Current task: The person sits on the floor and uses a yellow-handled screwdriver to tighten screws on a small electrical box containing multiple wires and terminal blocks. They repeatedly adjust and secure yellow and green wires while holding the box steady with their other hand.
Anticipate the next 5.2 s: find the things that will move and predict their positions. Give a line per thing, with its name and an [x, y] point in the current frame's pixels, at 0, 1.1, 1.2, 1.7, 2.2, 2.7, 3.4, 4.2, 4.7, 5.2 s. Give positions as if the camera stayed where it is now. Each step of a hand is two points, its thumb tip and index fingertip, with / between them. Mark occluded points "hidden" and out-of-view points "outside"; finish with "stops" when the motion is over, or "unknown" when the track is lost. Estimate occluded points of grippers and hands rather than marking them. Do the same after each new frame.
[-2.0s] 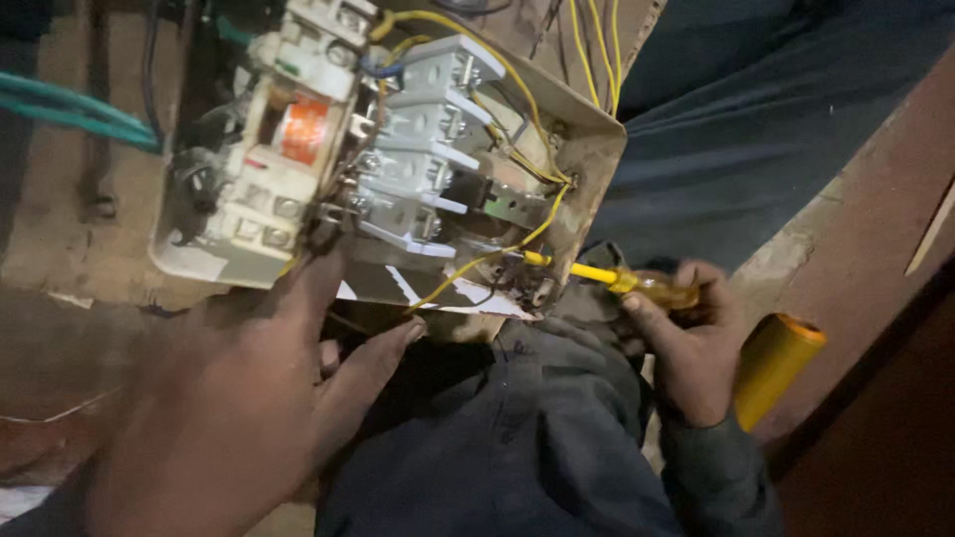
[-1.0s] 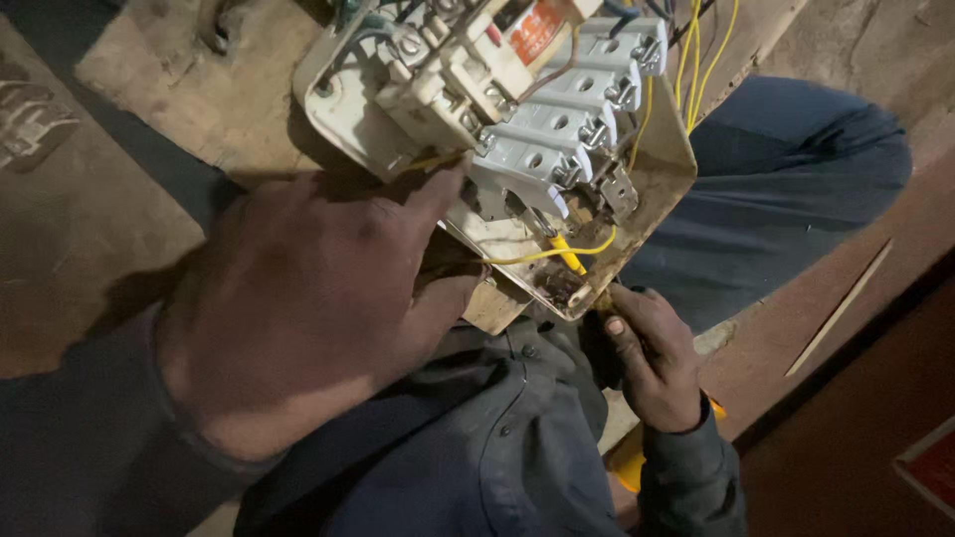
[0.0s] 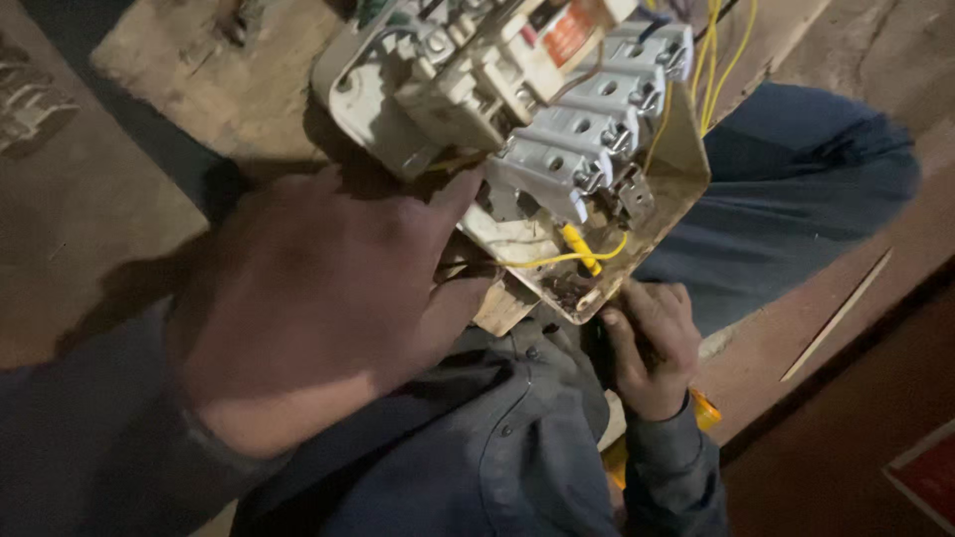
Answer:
yellow-handled screwdriver: [591, 263] [588, 258] [585, 256] [609, 256] [606, 255] [585, 252] [585, 249] [577, 249] [591, 254] [600, 252]
contactor with white terminal block: [567, 87] [543, 88] [542, 83] [539, 64] [525, 37] [521, 32] [539, 31] [533, 29] [538, 46] [547, 32]
open metal electrical box: [530, 142] [522, 134] [524, 133] [568, 114] [572, 120] [567, 117] [580, 114] [575, 110] [584, 116] [584, 115]
left hand: [491, 299]/[470, 180] [445, 258]/[472, 170] [464, 275]/[475, 152] [455, 253]/[489, 140] [495, 229]/[501, 123] [502, 217]/[504, 120] [513, 211]/[535, 115] [501, 219]/[524, 119] [524, 216]/[535, 122] [522, 223]/[535, 125]
right hand: [608, 306]/[620, 275] [613, 301]/[625, 284] [615, 301]/[628, 278] [632, 296]/[652, 279] [637, 293]/[650, 271] [612, 300]/[620, 267] [616, 285]/[627, 264] [592, 300]/[611, 259] [612, 306]/[643, 283] [622, 298]/[639, 270]

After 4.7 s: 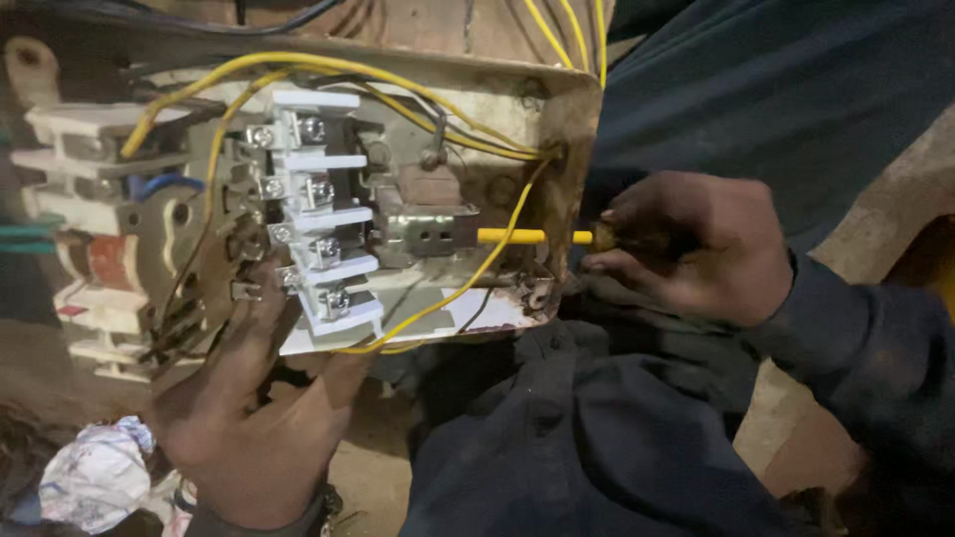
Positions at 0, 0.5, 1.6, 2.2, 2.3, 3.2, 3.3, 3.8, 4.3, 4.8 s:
left hand: [363, 329]/[282, 274] [362, 338]/[289, 271] [360, 350]/[290, 291] [358, 350]/[292, 294] [354, 346]/[284, 285] [352, 344]/[286, 287] [363, 346]/[291, 290] [357, 351]/[288, 297] stops
right hand: [602, 272]/[625, 219] [602, 259]/[599, 217] [589, 269]/[592, 209] [603, 253]/[603, 221] [596, 248]/[586, 234] [595, 275]/[589, 233] [588, 272]/[577, 216] [595, 263]/[600, 223] [594, 267]/[600, 223] [594, 259]/[591, 221]

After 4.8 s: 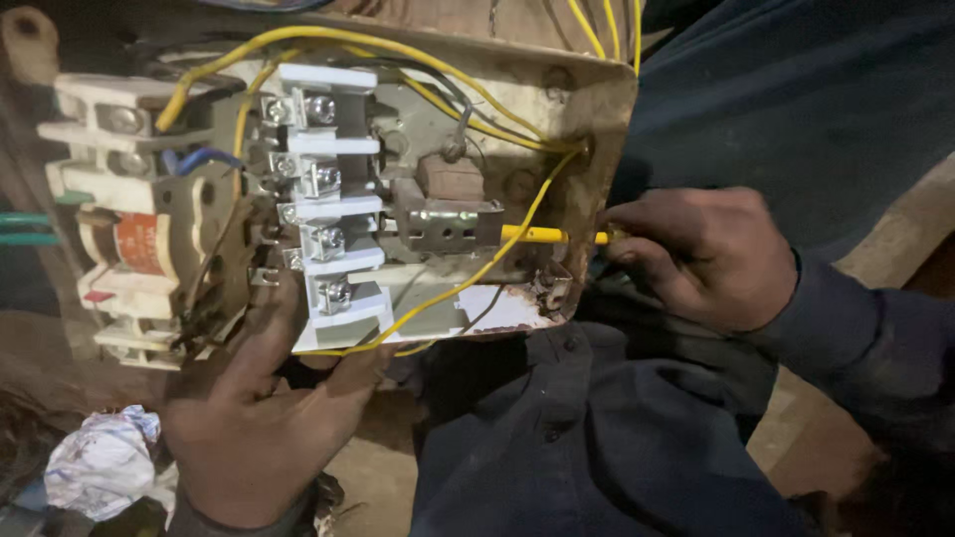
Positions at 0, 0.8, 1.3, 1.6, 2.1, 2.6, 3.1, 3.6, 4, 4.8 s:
yellow-handled screwdriver: [555, 236] [556, 239] [555, 234] [550, 239] [566, 252] [615, 244] [599, 243] [630, 239] hidden hidden
contactor with white terminal block: [227, 221] [226, 234] [227, 223] [221, 233] [326, 231] [313, 221] [309, 212] [294, 200] [265, 220] [321, 157]
open metal electrical box: [351, 194] [351, 202] [349, 199] [345, 203] [347, 220] [289, 230] [286, 218] [278, 223] [275, 228] [331, 191]
left hand: [370, 341]/[300, 288] [372, 350]/[301, 293] [374, 348]/[305, 293] [366, 352]/[295, 294] [386, 384]/[322, 310] [361, 385]/[303, 334] [340, 375]/[306, 340] [329, 373]/[318, 351] [348, 399]/[343, 339] [392, 371]/[441, 390]
right hand: [609, 257]/[607, 219] [610, 263]/[614, 221] [609, 246]/[605, 215] [616, 271]/[616, 228] [605, 262]/[599, 233] [625, 254]/[614, 237] [625, 262]/[601, 235] [641, 267]/[658, 218] [695, 256]/[699, 207] [715, 227]/[703, 204]

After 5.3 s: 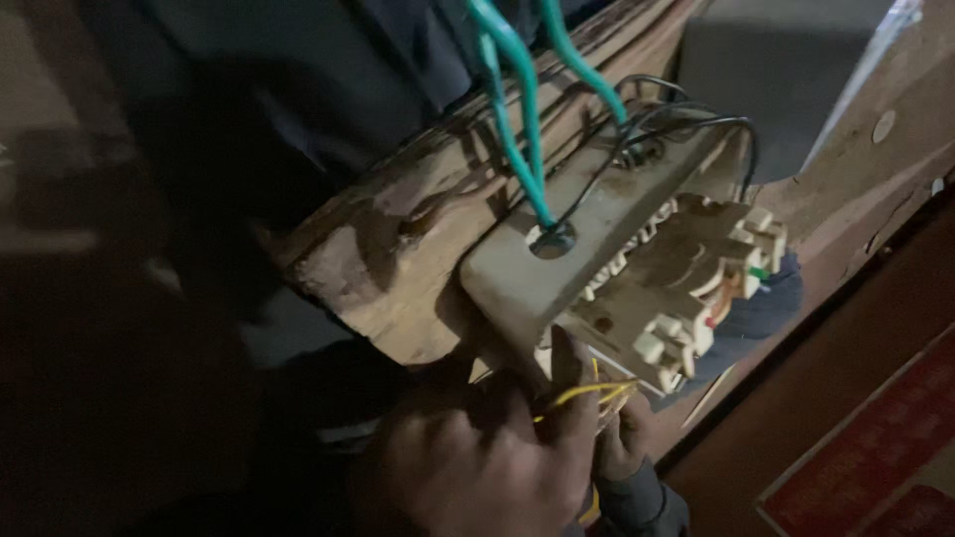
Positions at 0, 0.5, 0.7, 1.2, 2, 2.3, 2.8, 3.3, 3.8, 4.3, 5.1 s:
yellow-handled screwdriver: hidden [619, 392] [626, 424] [818, 530] outside outside outside outside [709, 474] outside outside
contactor with white terminal block: [698, 295] [687, 327] [711, 348] [769, 426] [776, 416] [717, 379] [768, 376] [769, 407] [699, 398] [744, 436] [755, 407]
open metal electrical box: [604, 261] [593, 283] [610, 290] [639, 314] [644, 297] [616, 295] [620, 284] [621, 283] [585, 298] [624, 307] [636, 310]
left hand: [581, 402]/[562, 344] [582, 434]/[614, 375] [612, 481]/[629, 424] [711, 421]/[776, 396] [766, 448]/[888, 393] outside [648, 427]/[674, 404] [664, 451]/[746, 416] [656, 443]/[681, 434] [683, 486]/[734, 416] [653, 453]/[746, 443]
right hand: [606, 406]/[591, 390] [628, 424]/[628, 401] [630, 448]/[639, 433] [675, 504]/[737, 478] [669, 446]/[835, 383] [666, 454]/[829, 359] [692, 449]/[845, 343] [767, 487]/[833, 426] outside/[756, 523] outside outside

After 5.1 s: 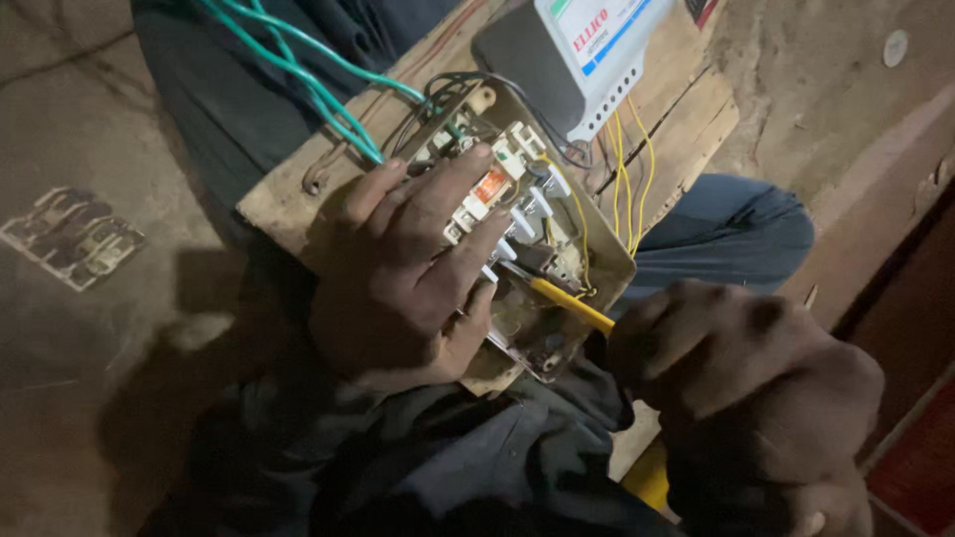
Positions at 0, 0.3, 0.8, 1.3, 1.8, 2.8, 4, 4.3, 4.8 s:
yellow-handled screwdriver: [579, 309] [579, 301] [562, 298] [601, 314] [630, 389] [682, 365] [674, 309] [695, 281] [721, 269]
contactor with white terminal block: [500, 198] [501, 191] [492, 193] [498, 199] [498, 206] [494, 225] [531, 243] [529, 219] [509, 217]
loose yellow wire: hidden hidden hidden hidden [591, 336] [691, 312] [556, 327] [572, 315] [672, 323]
left hand: [478, 283]/[495, 219] [475, 275]/[490, 213] [489, 275]/[502, 208] [479, 264]/[502, 222] [488, 280]/[480, 231] [471, 330]/[455, 290] [506, 320]/[531, 266] [516, 319]/[537, 260] [452, 272]/[444, 195]
right hand: [794, 500]/[752, 449] [816, 494]/[770, 433] [776, 445]/[731, 402] [859, 445]/[785, 416] [744, 514]/[708, 477] [532, 364]/[512, 298] [505, 359]/[523, 320] [524, 333]/[523, 303] [535, 324]/[524, 323]

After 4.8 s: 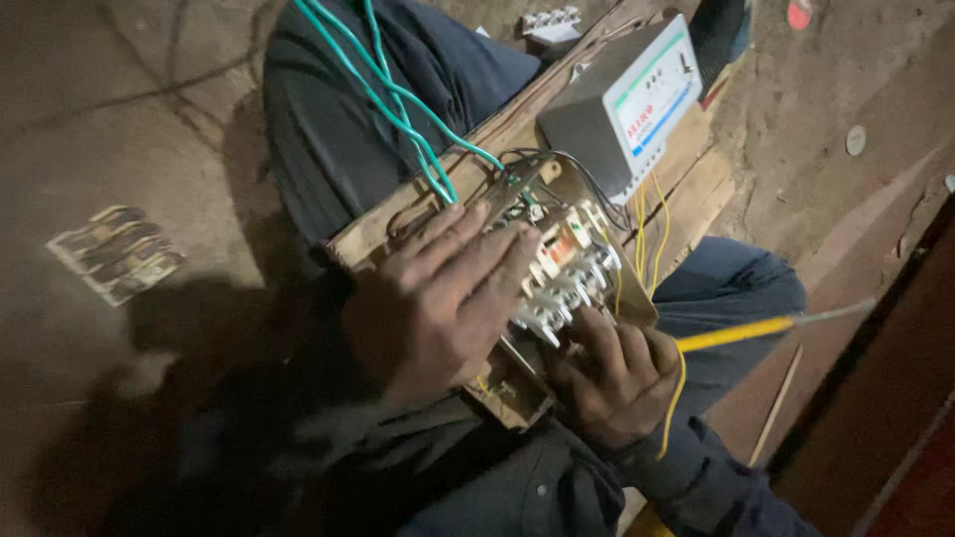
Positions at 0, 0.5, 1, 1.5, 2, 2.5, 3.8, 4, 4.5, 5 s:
yellow-handled screwdriver: [731, 334] [726, 341] [723, 349] [765, 452] [634, 430] [602, 451] [572, 387] [574, 386] stops
contactor with white terminal block: [560, 268] [558, 265] [557, 262] [566, 271] [585, 267] [564, 262] [570, 253] [572, 251] stops
loose yellow wire: [679, 380] [682, 379] [638, 399] [723, 420] [675, 383] stops
left hand: [512, 309]/[516, 245] [495, 316]/[487, 261] [532, 364]/[517, 297] [579, 420]/[563, 397] [610, 351]/[607, 295] [635, 523]/[650, 504] [589, 322]/[592, 284] [584, 322]/[588, 289] [594, 322]/[604, 287] [593, 320]/[602, 286]
right hand: [563, 365]/[554, 363] [559, 363]/[545, 349] [554, 352]/[549, 328] [695, 470]/[694, 432] [701, 499]/[692, 482] [651, 499]/[651, 493] [600, 430]/[607, 401] [596, 429]/[610, 399] [593, 423]/[624, 408] [607, 416]/[612, 401]

